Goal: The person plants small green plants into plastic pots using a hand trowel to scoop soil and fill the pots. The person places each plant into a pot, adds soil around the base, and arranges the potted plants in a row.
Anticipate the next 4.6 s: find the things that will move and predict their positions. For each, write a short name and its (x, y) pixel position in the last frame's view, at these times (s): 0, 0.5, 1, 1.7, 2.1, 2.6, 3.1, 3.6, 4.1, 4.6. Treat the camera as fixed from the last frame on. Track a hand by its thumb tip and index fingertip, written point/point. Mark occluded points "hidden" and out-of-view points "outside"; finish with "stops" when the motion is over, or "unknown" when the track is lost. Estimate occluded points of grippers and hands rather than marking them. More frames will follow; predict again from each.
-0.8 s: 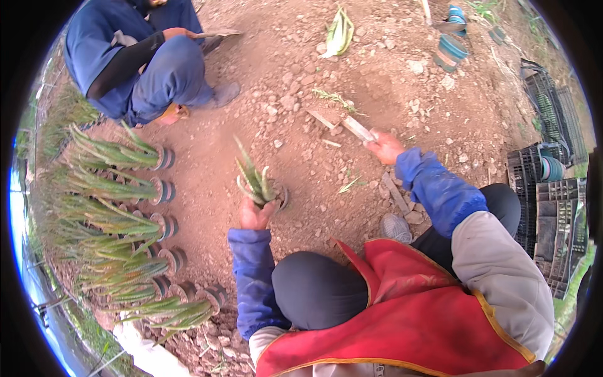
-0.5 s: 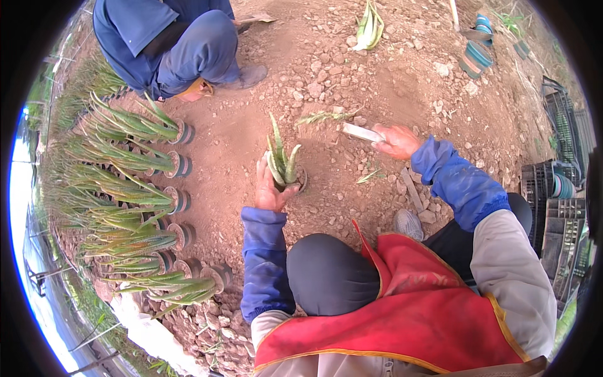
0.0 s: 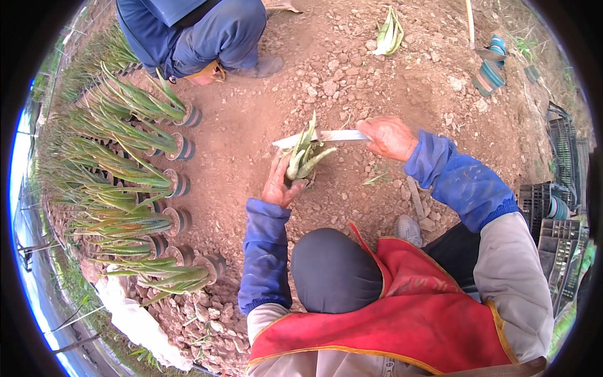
hand trowel: (325, 136) (410, 138) (386, 122) (404, 106) (376, 168) (320, 207) (418, 169) (393, 137) (389, 123) (336, 140)
aloe plant in small plastic pot: (301, 160) (294, 161) (285, 166) (291, 166) (291, 160) (302, 156) (295, 161) (290, 161) (291, 168) (288, 167)
left hand: (300, 185)/(292, 154) (303, 181)/(293, 154) (297, 186)/(280, 165) (304, 212)/(291, 202) (292, 170)/(280, 153) (307, 160)/(295, 145) (309, 184)/(292, 148) (312, 174)/(290, 151) (305, 178)/(294, 163) (305, 177)/(290, 154)
right hand: (368, 139)/(366, 129) (417, 154)/(423, 158) (385, 139)/(392, 142) (407, 129)/(412, 126) (397, 190)/(401, 182) (337, 219)/(340, 222) (438, 178)/(438, 173) (398, 155)/(402, 155) (386, 141)/(393, 139) (371, 148)/(368, 137)

